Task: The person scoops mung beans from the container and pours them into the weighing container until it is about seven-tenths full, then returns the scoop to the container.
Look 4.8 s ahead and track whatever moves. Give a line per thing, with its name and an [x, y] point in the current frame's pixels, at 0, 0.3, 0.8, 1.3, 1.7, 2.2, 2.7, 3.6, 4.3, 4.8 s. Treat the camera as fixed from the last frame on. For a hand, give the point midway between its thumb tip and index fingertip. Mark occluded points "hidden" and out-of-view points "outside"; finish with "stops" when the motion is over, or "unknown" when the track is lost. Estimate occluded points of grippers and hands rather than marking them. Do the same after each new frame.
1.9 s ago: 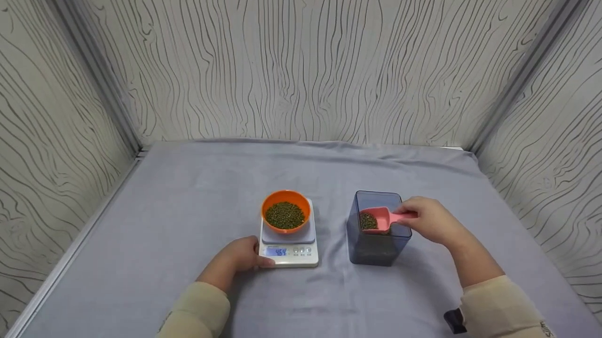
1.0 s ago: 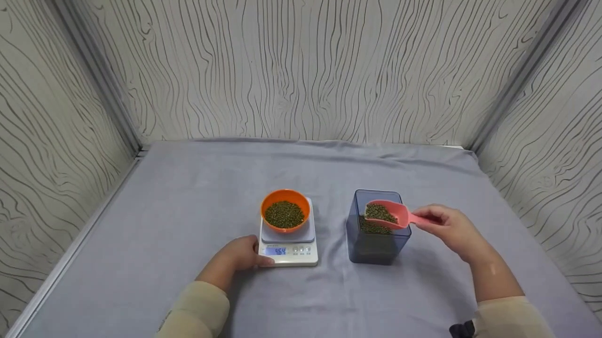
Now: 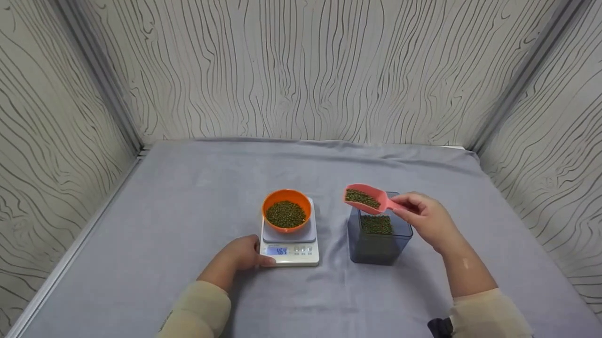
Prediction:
pink plastic scoop: [372, 200] [338, 202] [315, 200] [305, 200] [303, 203] [319, 197] [366, 195] hidden [378, 228] [373, 226]
right hand: [396, 213] [364, 214] [339, 210] [330, 206] [327, 209] [345, 205] [392, 205] [394, 224] [391, 238] [390, 233]

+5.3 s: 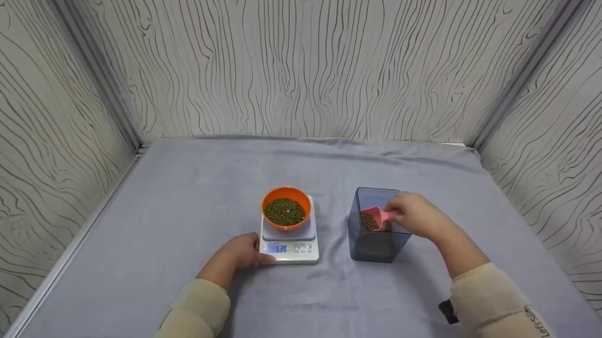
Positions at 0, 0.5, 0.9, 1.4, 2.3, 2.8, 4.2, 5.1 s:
pink plastic scoop: [376, 219] [382, 216] [389, 214] [394, 213] [395, 211] [379, 193] [309, 196] [337, 182]
right hand: [396, 225] [403, 223] [410, 222] [418, 223] [419, 224] [406, 206] [334, 201] [363, 193]

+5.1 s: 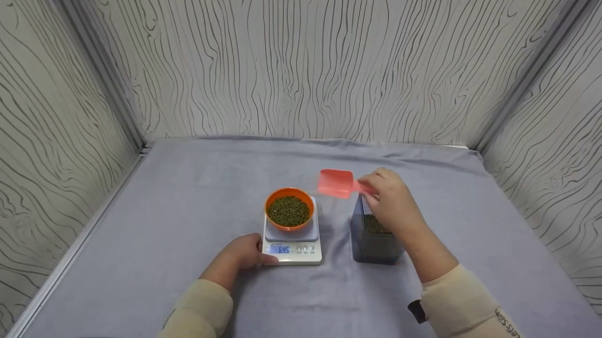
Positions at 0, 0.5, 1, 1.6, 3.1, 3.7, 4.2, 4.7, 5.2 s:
pink plastic scoop: [340, 184] [381, 186] [398, 210] hidden [376, 224] [384, 222] [390, 222] [397, 219] [399, 218]
right hand: [367, 195] [406, 199] [424, 217] [399, 223] [393, 230] [405, 229] [411, 231] [421, 228] [424, 231]

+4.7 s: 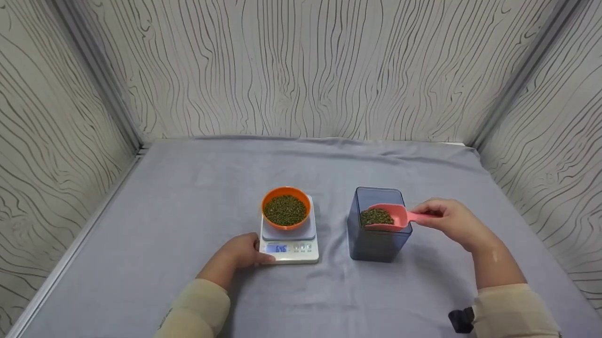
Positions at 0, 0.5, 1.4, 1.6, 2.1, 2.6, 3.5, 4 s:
pink plastic scoop: [393, 217] [395, 216] [375, 198] [352, 193] [318, 199] [309, 194] [329, 186] [370, 187]
right hand: [417, 225] [420, 228] [401, 211] [378, 207] [342, 208] [334, 202] [356, 198] [396, 201]

